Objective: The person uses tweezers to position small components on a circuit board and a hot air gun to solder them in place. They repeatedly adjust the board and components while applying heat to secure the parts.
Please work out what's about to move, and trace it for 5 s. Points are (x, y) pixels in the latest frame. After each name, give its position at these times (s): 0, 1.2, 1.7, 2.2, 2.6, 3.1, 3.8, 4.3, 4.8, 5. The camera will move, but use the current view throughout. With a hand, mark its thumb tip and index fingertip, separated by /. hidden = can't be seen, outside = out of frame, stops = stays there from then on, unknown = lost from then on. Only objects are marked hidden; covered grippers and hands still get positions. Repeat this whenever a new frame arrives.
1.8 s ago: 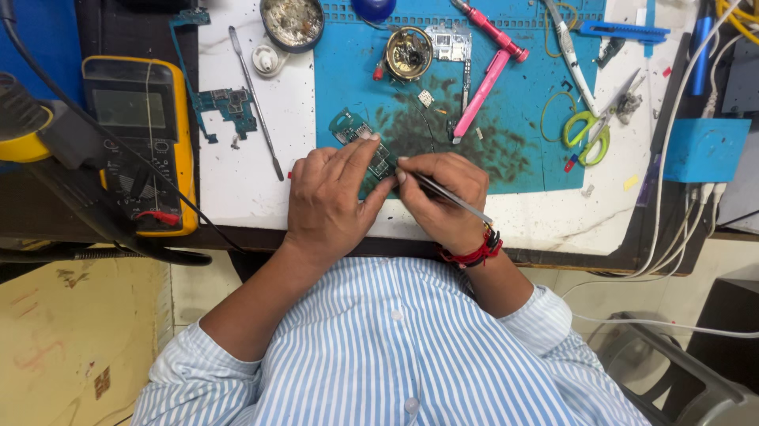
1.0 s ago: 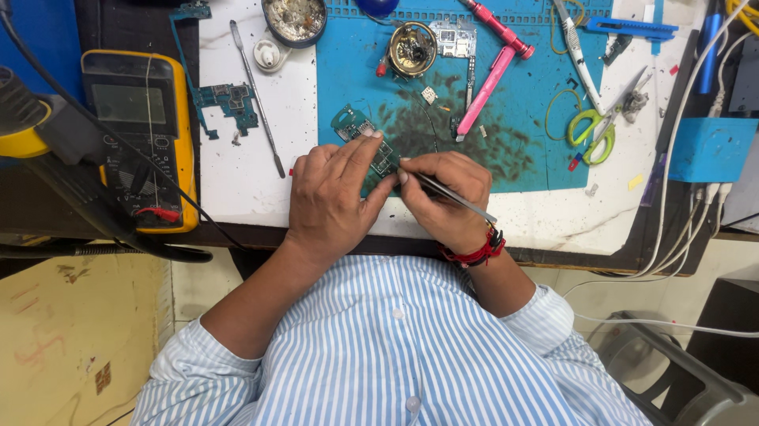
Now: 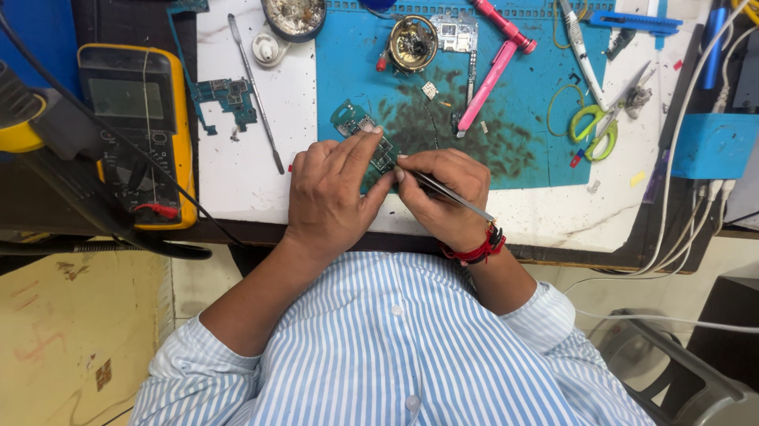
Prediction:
metal tweezers: (448, 193) (447, 198) (448, 197) (442, 196) (448, 188) (476, 188) (456, 171) (455, 181) (446, 187) (446, 186)
left hand: (389, 180)/(375, 129) (390, 181)/(374, 130) (387, 181)/(373, 130) (386, 181)/(374, 129) (389, 184)/(375, 146) (390, 199)/(376, 190) (398, 154)/(383, 112) (388, 153)/(382, 111) stops
right hand: (404, 172)/(403, 161) (399, 180)/(399, 168) (400, 180)/(398, 169) (396, 178)/(396, 165) (403, 175)/(418, 161) (426, 185)/(438, 176) (424, 156)/(432, 132) (426, 161)/(433, 143) (417, 165)/(417, 157) (417, 166)/(418, 155)

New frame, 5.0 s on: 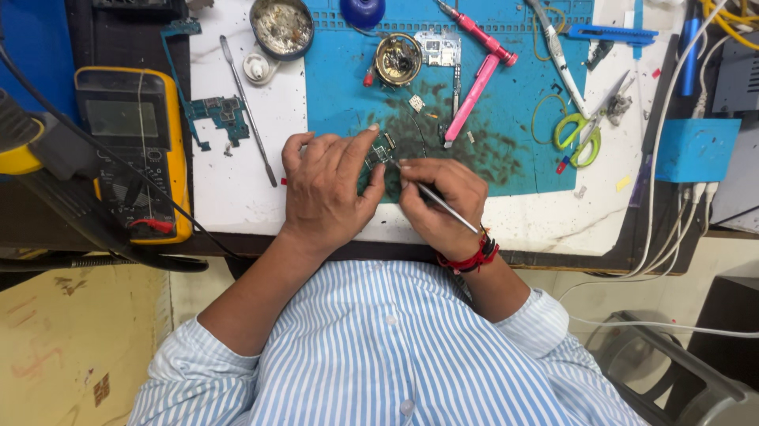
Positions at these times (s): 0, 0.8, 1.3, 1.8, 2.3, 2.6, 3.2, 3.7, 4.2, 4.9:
metal tweezers: (436, 199) (446, 194) (476, 173) (482, 172) (442, 186) (439, 187) (431, 184) stops
left hand: (380, 168)/(372, 127) (392, 184)/(387, 166) (390, 194)/(375, 187) (392, 209)/(349, 204) (383, 166)/(367, 126) stops
right hand: (408, 180)/(409, 170) (411, 184)/(421, 170) (459, 173)/(458, 168) (456, 168)/(460, 161) (412, 168)/(425, 165) (407, 168)/(419, 165) (405, 170)/(417, 165) (399, 168)/(415, 160) stops

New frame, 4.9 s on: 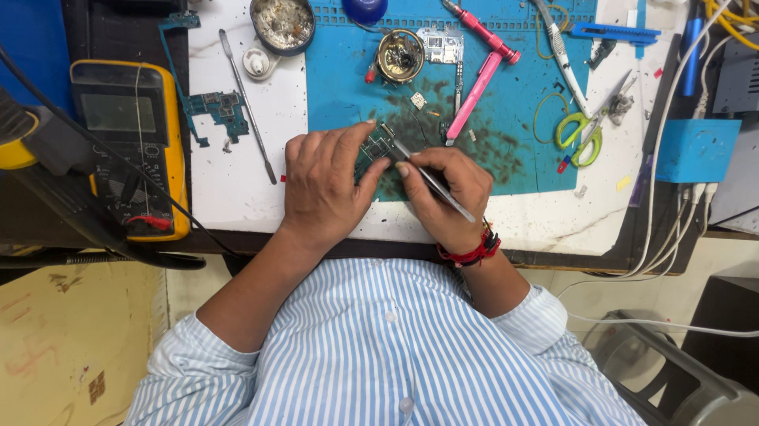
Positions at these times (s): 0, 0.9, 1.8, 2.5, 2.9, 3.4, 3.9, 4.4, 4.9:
right hand: (403, 166)/(418, 158) (400, 170)/(410, 160) (395, 170)/(405, 157) stops

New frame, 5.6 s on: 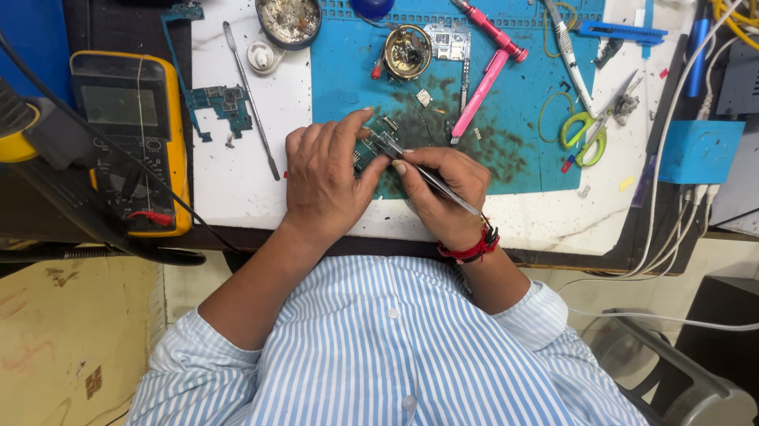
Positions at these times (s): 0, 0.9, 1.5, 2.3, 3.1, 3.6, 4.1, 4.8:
metal tweezers: (429, 178) (429, 178) (438, 173) (446, 167) (469, 150) (470, 152) (443, 159) (450, 166)
small green circuit board: (363, 151) (363, 150) (363, 150) (365, 151) (363, 153) (371, 151) (373, 140) (381, 129)
left hand: (384, 161)/(368, 108) (384, 162)/(367, 108) (387, 161)/(366, 108) (389, 162)/(378, 125) (373, 179)/(343, 143) (370, 159)/(361, 123) (373, 174)/(370, 119) (381, 172)/(382, 114)
right hand: (400, 163)/(408, 154) (397, 166)/(406, 152) (407, 161)/(413, 149) (421, 159)/(428, 146) (451, 151)/(459, 135) (452, 145)/(459, 125) (428, 155)/(428, 133) (419, 151)/(427, 145)

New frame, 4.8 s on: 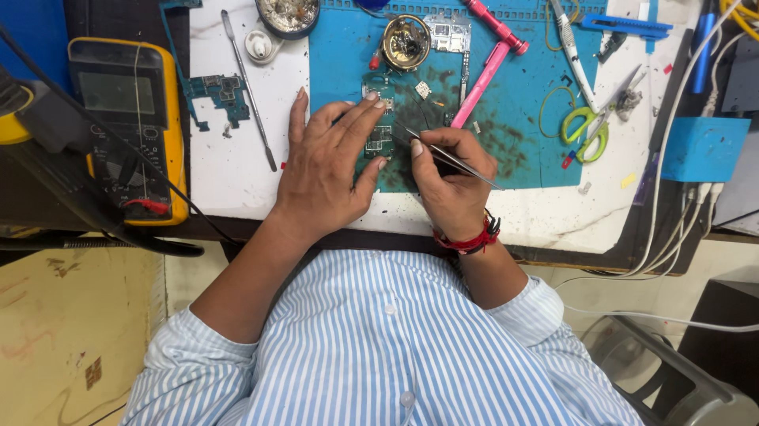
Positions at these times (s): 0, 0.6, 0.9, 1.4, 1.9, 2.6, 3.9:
left hand: (379, 163)/(380, 104) (379, 162)/(379, 106) (380, 163)/(379, 107) (379, 163)/(378, 107) (379, 163)/(377, 107) (378, 162)/(378, 108) (396, 169)/(366, 104)

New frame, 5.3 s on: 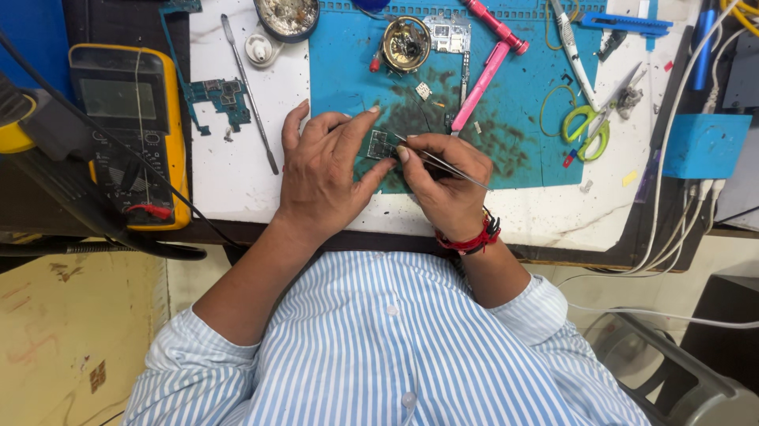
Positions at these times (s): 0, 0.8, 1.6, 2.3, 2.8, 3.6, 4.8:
metal tweezers: (436, 160) (439, 164) (438, 164) (450, 151) (463, 173) (432, 243) (387, 269)
small green circuit board: (364, 141) (364, 141) (362, 140) (366, 150) (361, 170) stops
black and yellow hot air gun: (17, 141) (17, 141) (17, 141) (17, 141) (17, 141) (17, 141) (138, 123)
left hand: (390, 166)/(374, 107) (390, 165)/(374, 109) (388, 164)/(372, 109) (395, 165)/(371, 101) (375, 190)/(343, 183) (370, 264)/(361, 246) (146, 212)/(120, 191)
right hand: (405, 151)/(412, 139) (406, 151)/(413, 139) (404, 151)/(410, 141) (424, 142)/(433, 131) (435, 171)/(439, 155) (396, 261)/(393, 251) (364, 271)/(359, 271)

